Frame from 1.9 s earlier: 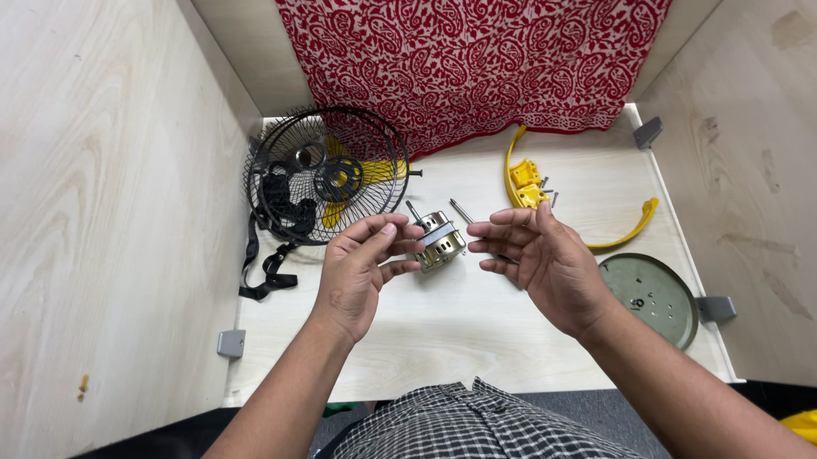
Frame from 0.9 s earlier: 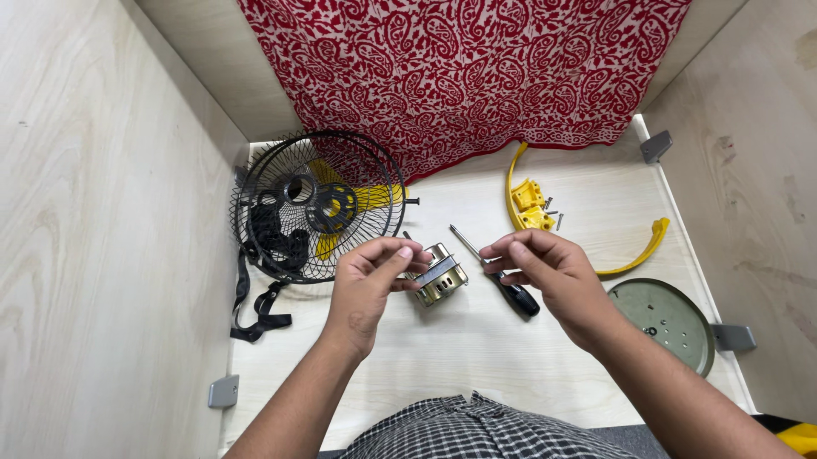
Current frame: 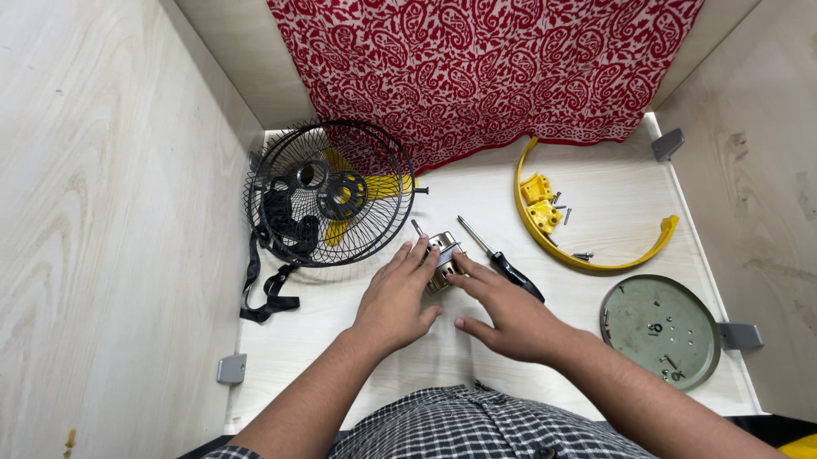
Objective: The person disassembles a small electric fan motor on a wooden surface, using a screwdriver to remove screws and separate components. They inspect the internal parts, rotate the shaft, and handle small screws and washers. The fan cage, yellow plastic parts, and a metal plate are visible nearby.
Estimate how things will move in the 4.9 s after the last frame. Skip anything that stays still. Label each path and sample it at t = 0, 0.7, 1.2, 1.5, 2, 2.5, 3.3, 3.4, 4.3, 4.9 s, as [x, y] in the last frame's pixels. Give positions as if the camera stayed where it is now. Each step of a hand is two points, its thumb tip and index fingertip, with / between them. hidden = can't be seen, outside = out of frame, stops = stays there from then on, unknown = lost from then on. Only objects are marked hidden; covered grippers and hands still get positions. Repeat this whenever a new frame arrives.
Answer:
metal fan motor: [443, 260] [438, 256] [440, 254] [440, 257] [436, 257] [439, 262] [439, 263] [439, 262] [445, 279] [444, 282]
black-handled screwdriver: [499, 261] [499, 261] [499, 261] [499, 261] [499, 261] [499, 261] [514, 245] [515, 244] [509, 258] [509, 258]
left hand: [434, 312]/[434, 248] [442, 301]/[431, 252] [435, 281]/[427, 232] [434, 279]/[432, 236] [432, 283]/[429, 236] [427, 289]/[432, 231] [436, 291]/[421, 230] [437, 294]/[420, 233] [435, 313]/[422, 262] [429, 315]/[426, 265]
right hand: [461, 326]/[451, 277] [466, 326]/[443, 270] [461, 327]/[441, 263] [460, 329]/[442, 264] [457, 323]/[440, 254] [483, 343]/[473, 272] [525, 297]/[528, 271] [526, 297]/[529, 269] [477, 293]/[472, 255] [465, 281]/[457, 256]

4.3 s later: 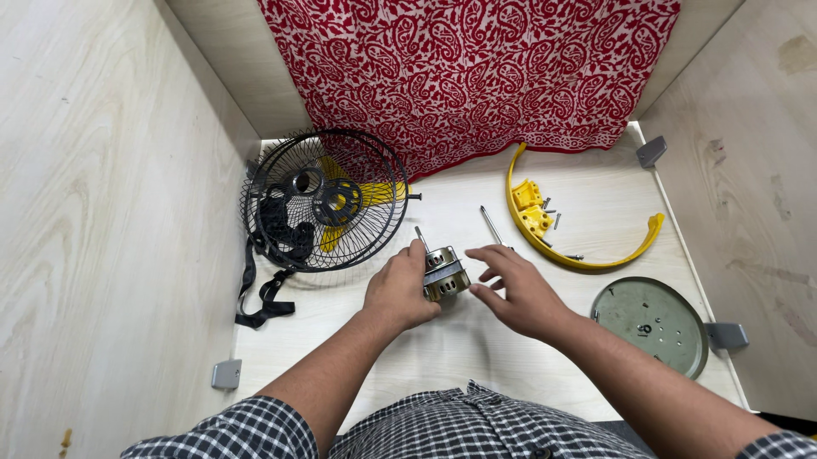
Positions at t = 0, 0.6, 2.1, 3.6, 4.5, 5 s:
black-handled screwdriver: [498, 241] [498, 241] [498, 241] [498, 241] [509, 259] [511, 264]
left hand: [432, 311]/[419, 262] [426, 313]/[423, 265] [457, 277]/[405, 274] [452, 304]/[420, 246] [434, 308]/[416, 251] [446, 306]/[410, 307]
right hand: [473, 290]/[468, 254] [461, 279]/[453, 256] [456, 283]/[453, 268] [475, 305]/[471, 277] [518, 315]/[515, 288] [515, 319]/[512, 293]

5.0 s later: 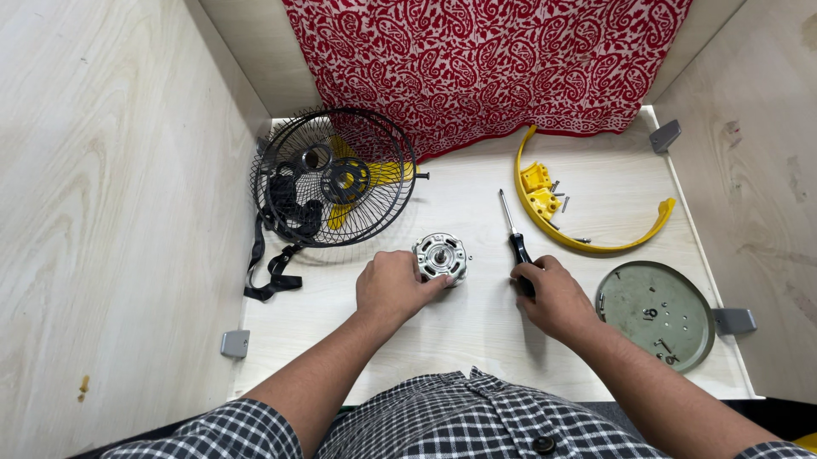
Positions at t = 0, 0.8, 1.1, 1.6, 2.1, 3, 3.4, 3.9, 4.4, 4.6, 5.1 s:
metal fan motor: [440, 259] [442, 257] [440, 255] [440, 256] [441, 257] [440, 258] [431, 257] [423, 255] [421, 250] [419, 255] [423, 264]
black-handled screwdriver: [517, 242] [527, 233] [509, 223] [504, 223] [507, 222] [523, 221] [537, 229] [527, 232] [524, 250] [522, 257] [508, 256]
left hand: [450, 287]/[414, 289] [460, 292]/[429, 216] [457, 289]/[446, 225] [459, 289]/[447, 229] [459, 295]/[448, 229] [453, 296]/[444, 230] [443, 273]/[418, 233] [430, 256]/[413, 232] [443, 274]/[410, 228] [440, 287]/[415, 230] [439, 299]/[420, 237]
right hand: [519, 302]/[516, 277] [515, 233]/[539, 222] [498, 221]/[523, 206] [491, 224]/[514, 210] [496, 222]/[520, 209] [525, 214]/[545, 208] [556, 217]/[565, 221] [558, 227]/[558, 229] [539, 265]/[546, 251] [542, 286]/[553, 267] [510, 271]/[512, 263]

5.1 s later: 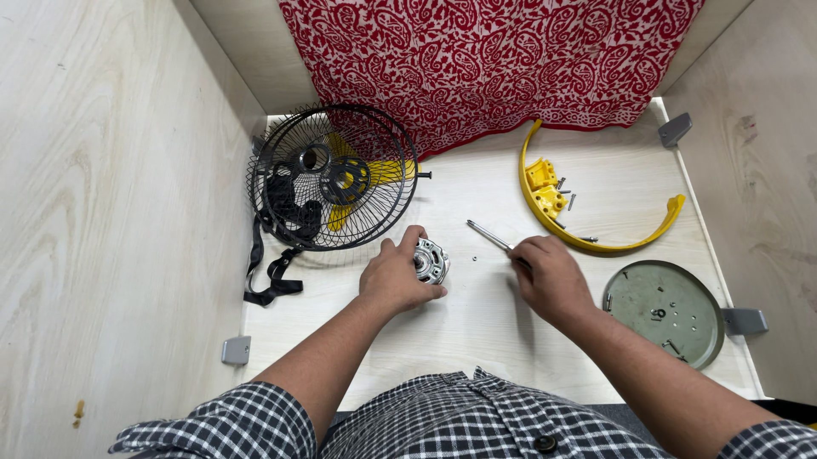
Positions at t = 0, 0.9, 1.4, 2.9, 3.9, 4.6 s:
metal fan motor: [426, 263] [427, 267] [423, 257] [418, 245] [427, 255] [428, 252]
left hand: [442, 299]/[423, 235] [434, 306]/[427, 241] [424, 297]/[409, 234] [417, 276]/[442, 241] [458, 279]/[430, 237] [459, 281]/[432, 237]
right hand: [515, 269]/[516, 261] [512, 295]/[500, 291] [504, 300]/[502, 295] [504, 301]/[503, 299] stops

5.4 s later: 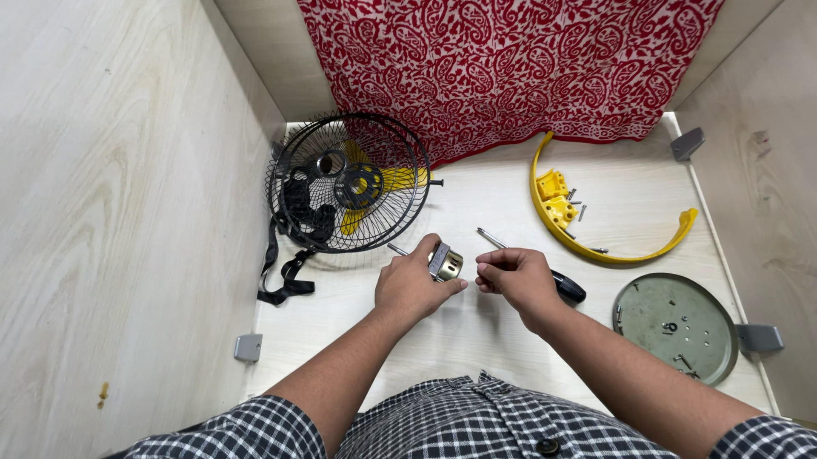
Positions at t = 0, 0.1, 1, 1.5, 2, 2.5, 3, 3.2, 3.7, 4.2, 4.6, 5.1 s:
metal fan motor: [438, 263] [438, 263] [442, 265] [443, 265] [443, 266] [443, 287] [444, 293] [441, 295] [451, 302] [448, 301] [455, 294] [457, 296]
left hand: [465, 289]/[435, 246] [465, 288]/[435, 245] [464, 297]/[442, 244] [464, 297]/[442, 243] [464, 299]/[443, 246] [453, 294]/[442, 258] [449, 298]/[452, 266] [444, 297]/[446, 264] [446, 294]/[455, 270] [449, 298]/[451, 270] [446, 289]/[458, 262] [444, 292]/[471, 260]
right hand: [480, 266]/[476, 263] [477, 265]/[472, 262] [465, 262]/[459, 258] [465, 261]/[461, 258] [464, 263]/[464, 262] [465, 269]/[467, 266] [470, 275]/[466, 270] [469, 275]/[461, 270] [473, 272]/[467, 270] [470, 274]/[465, 273] [476, 263]/[471, 267] [477, 265]/[472, 266]

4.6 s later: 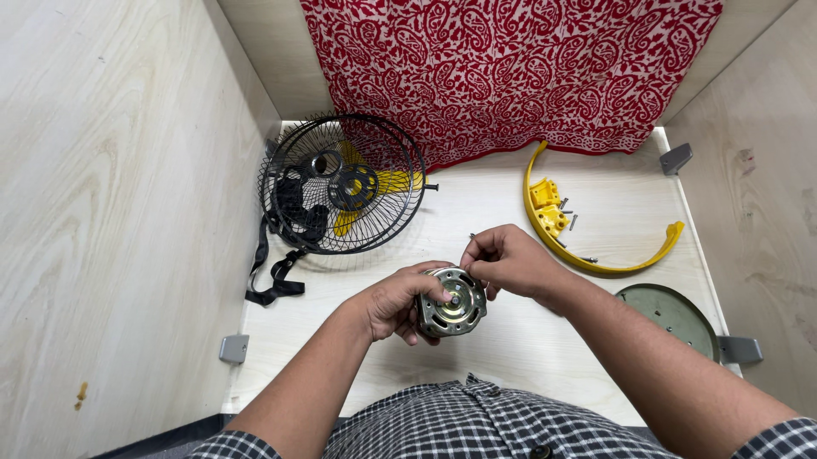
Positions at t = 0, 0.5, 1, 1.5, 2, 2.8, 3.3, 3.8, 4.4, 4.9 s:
metal fan motor: [451, 302] [454, 304] [464, 311] [475, 308] [472, 301] [469, 294] [469, 284] [465, 282] [463, 285] [464, 291]
left hand: [442, 297]/[455, 270] [441, 300]/[467, 268] [451, 310]/[478, 277] [482, 302]/[483, 272] [476, 292]/[475, 264] [484, 280]/[483, 263] [481, 272]/[479, 255] [477, 268]/[479, 251] [473, 270]/[477, 254] [477, 276]/[481, 261]
right hand: [473, 271]/[468, 276] [474, 274]/[470, 274] [488, 280]/[487, 280] [491, 272]/[484, 271] [483, 263]/[476, 266] [486, 253]/[480, 257] [497, 251]/[478, 244] [496, 254]/[479, 242] [490, 273]/[474, 248] [489, 278]/[471, 250]

